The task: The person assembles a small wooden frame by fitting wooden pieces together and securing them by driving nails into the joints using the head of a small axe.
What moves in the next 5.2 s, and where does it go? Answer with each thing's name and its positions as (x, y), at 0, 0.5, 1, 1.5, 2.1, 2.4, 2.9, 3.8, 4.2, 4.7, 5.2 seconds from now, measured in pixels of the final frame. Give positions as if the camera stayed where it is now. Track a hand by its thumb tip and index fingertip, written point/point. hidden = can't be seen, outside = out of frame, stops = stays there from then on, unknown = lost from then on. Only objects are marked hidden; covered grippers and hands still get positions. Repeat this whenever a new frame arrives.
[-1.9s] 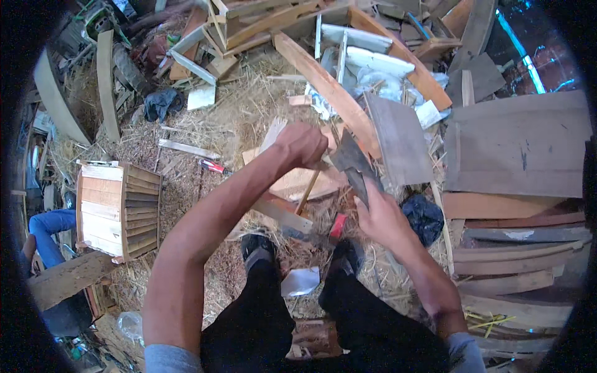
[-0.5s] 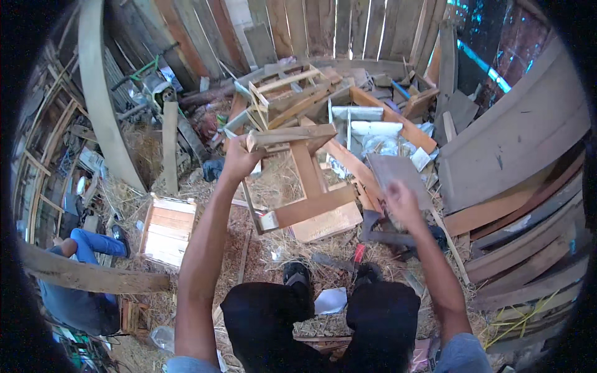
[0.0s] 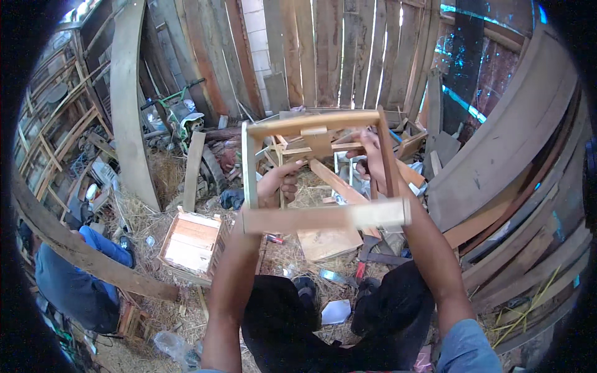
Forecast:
small wooden frame: (322, 168) (333, 168) (330, 164) (339, 159) (330, 209) (326, 228) (323, 241) stops
small axe: (374, 253) (374, 253) (374, 253) (374, 253) (374, 253) (374, 253) (374, 253) (361, 258) (355, 251) (347, 245) (346, 238)
left hand: (293, 160)/(294, 165) (298, 183)/(306, 186) (296, 177)/(306, 189) (316, 204)/(310, 186) (333, 241)/(331, 231) (331, 253)/(330, 246) (334, 265)/(333, 247) (330, 257)/(329, 237) stops
right hand: (361, 131)/(352, 136) (361, 173)/(354, 184) (365, 170)/(356, 176) (370, 181)/(369, 186) (364, 208)/(357, 209) (370, 241)/(371, 239) (377, 257)/(380, 244) (360, 267)/(364, 258) (361, 259)/(361, 260) (358, 254)/(356, 245) (362, 242)/(358, 235)

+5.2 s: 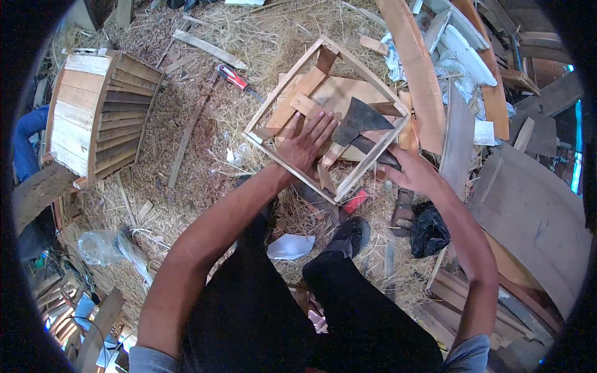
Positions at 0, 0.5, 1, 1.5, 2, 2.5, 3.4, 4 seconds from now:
small axe: (360, 130) (370, 131) (368, 122) (356, 142) (351, 142) (358, 123) (336, 122) (396, 169)
left hand: (318, 148)/(333, 119) (315, 161)/(332, 120) (315, 161)/(331, 120) (318, 166)/(332, 122) (312, 154)/(326, 125) (322, 168)/(328, 121) (310, 141)/(320, 106) (319, 121)/(326, 100)
right hand: (384, 166)/(384, 144) (394, 157)/(395, 141) (391, 152)/(391, 140) (392, 154)/(392, 143) (379, 169)/(383, 158) (370, 166)/(372, 152) (372, 165)/(369, 148) (440, 200)/(437, 182)

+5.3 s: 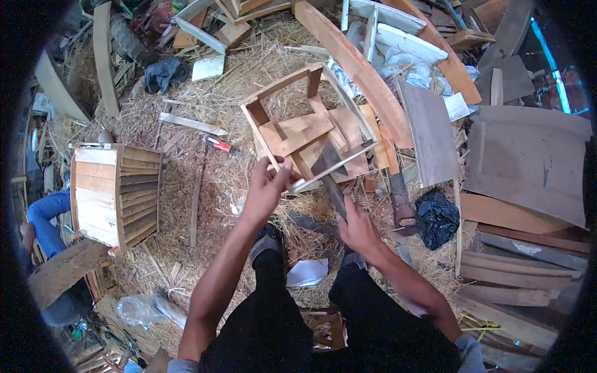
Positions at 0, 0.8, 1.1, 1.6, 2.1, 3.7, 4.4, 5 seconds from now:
small wooden frame: (309, 129) (314, 146) (317, 147) (319, 146) (318, 147) (311, 147) stops
small axe: (329, 171) (337, 137) (336, 136) (342, 130) (341, 128) (317, 158) (306, 171) (301, 172)
left hand: (288, 162)/(285, 159) (313, 166)/(312, 139) (318, 167)/(313, 140) (313, 167)/(314, 139) (307, 165)/(315, 141) (287, 178)/(279, 148) (278, 155)/(263, 139) (273, 156)/(260, 140)
right hand: (341, 218)/(347, 195) (338, 179)/(346, 155) (342, 173)/(351, 150) (342, 164)/(352, 142) (343, 165)/(354, 141) (341, 198)/(337, 180) (334, 191)/(329, 169) (331, 195)/(325, 171)

